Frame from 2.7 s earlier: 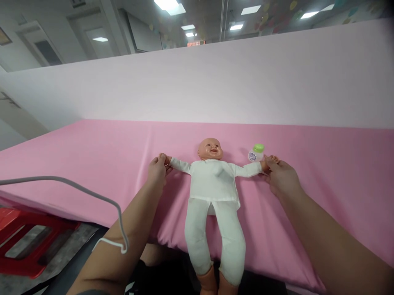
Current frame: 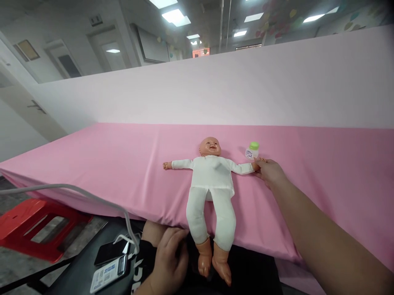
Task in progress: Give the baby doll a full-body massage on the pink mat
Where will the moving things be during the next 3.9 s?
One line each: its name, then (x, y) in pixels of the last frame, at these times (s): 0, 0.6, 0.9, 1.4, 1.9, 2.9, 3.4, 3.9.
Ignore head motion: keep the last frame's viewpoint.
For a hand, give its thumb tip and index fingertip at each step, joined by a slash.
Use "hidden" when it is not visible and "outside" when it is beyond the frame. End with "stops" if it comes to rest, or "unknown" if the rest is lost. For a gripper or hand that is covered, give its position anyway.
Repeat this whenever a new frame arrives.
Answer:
left hand: (186, 246)/(191, 231) (187, 257)/(180, 226) (170, 242)/(169, 217) (163, 238)/(168, 219) (174, 225)/(178, 208) (187, 210)/(192, 198) (177, 252)/(182, 236) (182, 251)/(185, 232)

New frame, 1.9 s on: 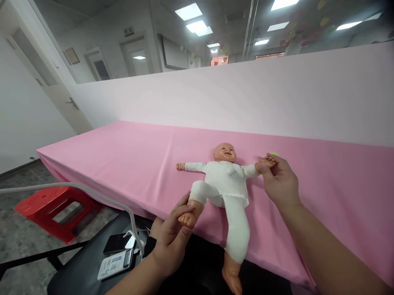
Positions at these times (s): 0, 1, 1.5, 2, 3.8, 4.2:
left hand: (187, 224)/(191, 207) (202, 211)/(207, 199) (186, 252)/(192, 237) (191, 251)/(196, 234) (187, 241)/(192, 227) (186, 235)/(190, 220)
right hand: (261, 165)/(267, 156) (244, 173)/(240, 165) unknown

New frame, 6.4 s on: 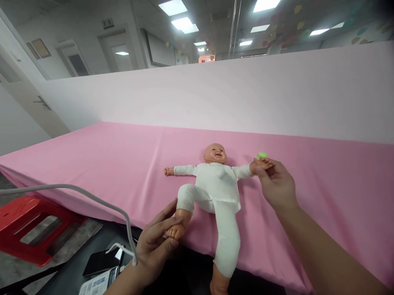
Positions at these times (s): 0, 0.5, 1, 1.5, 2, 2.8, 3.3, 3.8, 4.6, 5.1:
left hand: (176, 238)/(180, 219) (204, 210)/(209, 195) (191, 232)/(199, 216) (180, 259)/(187, 244) (185, 243)/(192, 225) (195, 216)/(200, 202) (178, 259)/(186, 238) (187, 238)/(196, 227) (193, 222)/(200, 207) unknown
right hand: (256, 167)/(259, 161) (223, 191)/(216, 186) (241, 174)/(240, 167) (261, 171)/(263, 173) (239, 175)/(239, 168) (236, 176)/(235, 169) unknown

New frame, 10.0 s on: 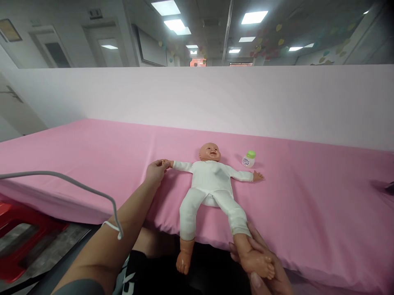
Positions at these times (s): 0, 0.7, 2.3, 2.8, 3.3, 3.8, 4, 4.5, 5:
left hand: (169, 162)/(169, 162) (200, 164)/(200, 159) (172, 155)/(174, 154) (204, 171)/(208, 163) (197, 165)/(197, 158) (167, 161)/(168, 163) (169, 163)/(168, 164) (180, 154)/(180, 152) (208, 174)/(210, 167)
right hand: (254, 271)/(254, 235) (242, 218)/(240, 201) unknown

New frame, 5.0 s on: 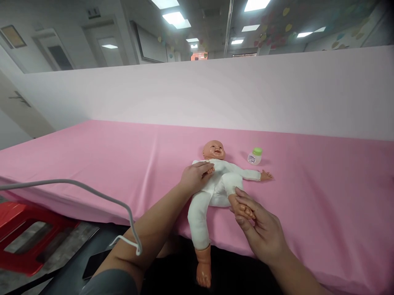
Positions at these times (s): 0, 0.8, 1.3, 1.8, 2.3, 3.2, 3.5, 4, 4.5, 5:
left hand: (212, 173)/(214, 166) (179, 154)/(179, 153) (175, 155)/(176, 157) (202, 168)/(204, 161) (207, 174)/(210, 170) unknown
right hand: (236, 216)/(236, 198) (249, 265)/(247, 240) (239, 277)/(234, 257) (239, 249)/(237, 230) (227, 222)/(227, 203) (248, 279)/(239, 250) (251, 274)/(242, 248) (238, 229)/(237, 211) (240, 228)/(237, 207) (244, 274)/(238, 244)

